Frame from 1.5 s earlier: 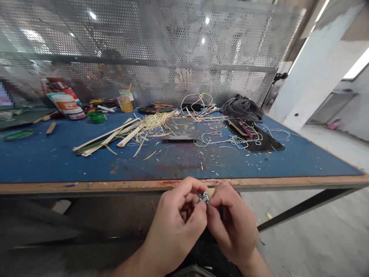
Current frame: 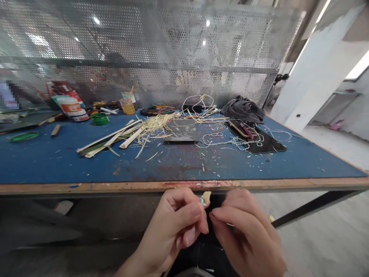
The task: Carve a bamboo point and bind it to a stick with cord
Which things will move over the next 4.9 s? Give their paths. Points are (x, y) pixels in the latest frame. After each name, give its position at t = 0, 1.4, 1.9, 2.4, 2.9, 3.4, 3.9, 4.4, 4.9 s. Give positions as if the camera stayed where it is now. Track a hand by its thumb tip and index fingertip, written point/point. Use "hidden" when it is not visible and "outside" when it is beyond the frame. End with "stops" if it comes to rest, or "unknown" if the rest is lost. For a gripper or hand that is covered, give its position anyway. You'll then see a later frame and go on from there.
bamboo stick with cord-bound point: (204, 202) (202, 198) (203, 194) (202, 192) (202, 191) (202, 195) (204, 194) (202, 194) (201, 193)
left hand: (204, 205)/(197, 221) (202, 198)/(197, 215) (198, 198)/(201, 208) (204, 192)/(199, 203) (203, 192)/(199, 201) (202, 200)/(203, 208) (203, 194)/(201, 205) (200, 199)/(201, 210) (197, 195)/(200, 211)
right hand: (218, 213)/(210, 218) (212, 207)/(203, 205) (207, 201)/(203, 202) (213, 194)/(211, 203) (212, 195)/(208, 196) (210, 199)/(206, 209) (224, 205)/(221, 211) (212, 205)/(203, 203) (216, 198)/(209, 204)

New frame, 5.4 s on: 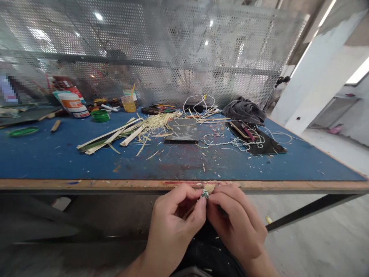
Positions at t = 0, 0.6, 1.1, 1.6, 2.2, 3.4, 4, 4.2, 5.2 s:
bamboo stick with cord-bound point: (205, 194) (202, 191) (203, 194) (207, 196) (203, 203) (203, 196) (201, 197) (204, 195) (206, 200)
left hand: (203, 199)/(205, 207) (203, 190)/(199, 204) (205, 195)/(201, 204) (204, 198)/(208, 208) (201, 193)/(204, 205) (203, 198)/(202, 201) (201, 198)/(200, 201) (202, 195)/(198, 198) (208, 200)/(207, 204)
right hand: (213, 202)/(205, 204) (220, 194)/(216, 200) (214, 199)/(208, 198) (214, 200)/(207, 200) (210, 196)/(208, 199) (210, 200)/(204, 199) (204, 198)/(205, 206) (207, 196)/(208, 204) (209, 207)/(204, 216)

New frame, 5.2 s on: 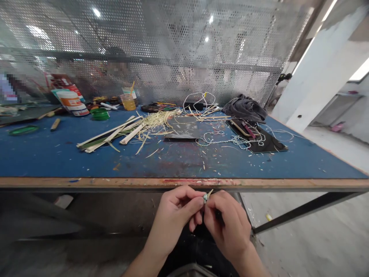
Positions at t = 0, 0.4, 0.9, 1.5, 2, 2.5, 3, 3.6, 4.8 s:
bamboo stick with cord-bound point: (206, 198) (198, 196) (198, 195) (196, 195) (199, 196) (199, 191) (202, 189) (199, 185) (202, 197)
left hand: (208, 197)/(206, 202) (197, 194)/(200, 204) (196, 195)/(200, 200) (196, 196)/(196, 206) (196, 197)/(200, 203) (195, 194)/(201, 200) (197, 193)/(202, 196) (195, 191)/(201, 194) (197, 201)/(203, 201)
right hand: (209, 205)/(203, 214) (204, 209)/(194, 201) (207, 208)/(193, 201) (205, 208)/(193, 202) (207, 205)/(198, 202) (207, 204)/(197, 199) (207, 194)/(201, 199) (203, 193)/(198, 196) (208, 205)/(203, 210)

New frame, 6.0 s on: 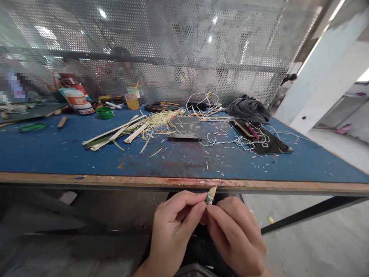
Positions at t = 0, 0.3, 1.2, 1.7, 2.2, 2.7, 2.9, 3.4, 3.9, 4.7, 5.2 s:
bamboo stick with cord-bound point: (209, 199) (201, 197) (207, 198) (209, 199) (209, 199) (210, 199) (209, 200) (209, 201) (214, 203) (217, 203) (211, 193)
left hand: (203, 205)/(213, 202) (201, 203)/(202, 201) (202, 204)/(209, 206) (204, 204)/(211, 207) (204, 204)/(211, 208) (203, 206)/(211, 207) (205, 206)/(212, 207) (204, 204)/(210, 209) (209, 208)/(216, 206) (217, 201)/(217, 206) (201, 189)/(200, 178)
right hand: (212, 214)/(205, 211) (208, 213)/(198, 211) (214, 210)/(206, 210) (217, 205)/(211, 213) (216, 210)/(209, 208) (218, 207)/(210, 210) (220, 207)/(213, 213) (220, 210)/(214, 204) (226, 198)/(219, 207) (221, 205)/(217, 223) (212, 203)/(204, 202)

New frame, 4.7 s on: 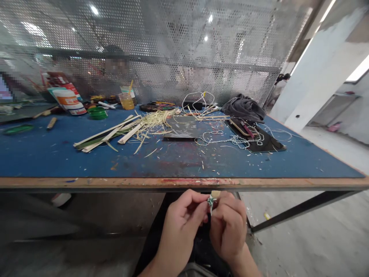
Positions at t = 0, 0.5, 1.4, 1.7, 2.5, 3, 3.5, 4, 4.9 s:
bamboo stick with cord-bound point: (211, 203) (206, 193) (208, 190) (205, 196) (213, 206) (216, 207) (219, 205) (219, 204) (208, 201)
left hand: (211, 201)/(211, 206) (195, 189)/(194, 178) (188, 194)/(195, 197) (181, 182)/(186, 187) (184, 180)/(187, 188) (189, 191)/(193, 200) (183, 189)/(188, 196) (179, 193)/(183, 200) (180, 196)/(178, 209)
right hand: (215, 205)/(212, 223) (207, 203)/(199, 202) (216, 200)/(209, 189) (211, 204)/(201, 210) (215, 210)/(206, 223) (217, 208)/(211, 218) (223, 204)/(218, 226) (219, 206)/(214, 216) (211, 204)/(205, 218)

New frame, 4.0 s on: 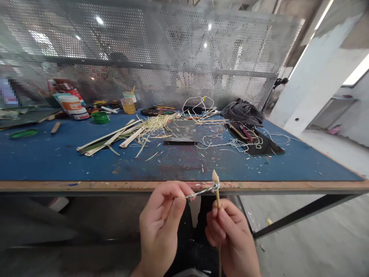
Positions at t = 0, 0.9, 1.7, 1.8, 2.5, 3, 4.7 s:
bamboo stick with cord-bound point: (219, 206) (208, 203) (205, 194) (205, 193) (200, 179) (185, 186) (198, 206)
purple utility knife: (246, 133) (246, 133) (246, 133) (246, 133) (236, 155) (224, 181) hidden
left hand: (179, 195)/(183, 202) (180, 198)/(179, 211) (196, 199)/(197, 200) (195, 197)/(196, 200) (190, 186)/(188, 175) (180, 213)/(174, 188) (184, 229)/(182, 193)
right hand: (219, 208)/(213, 218) (211, 206)/(205, 220) (211, 203)/(203, 207) (211, 202)/(204, 206) (236, 132)/(240, 128) (229, 178)/(224, 177) unknown

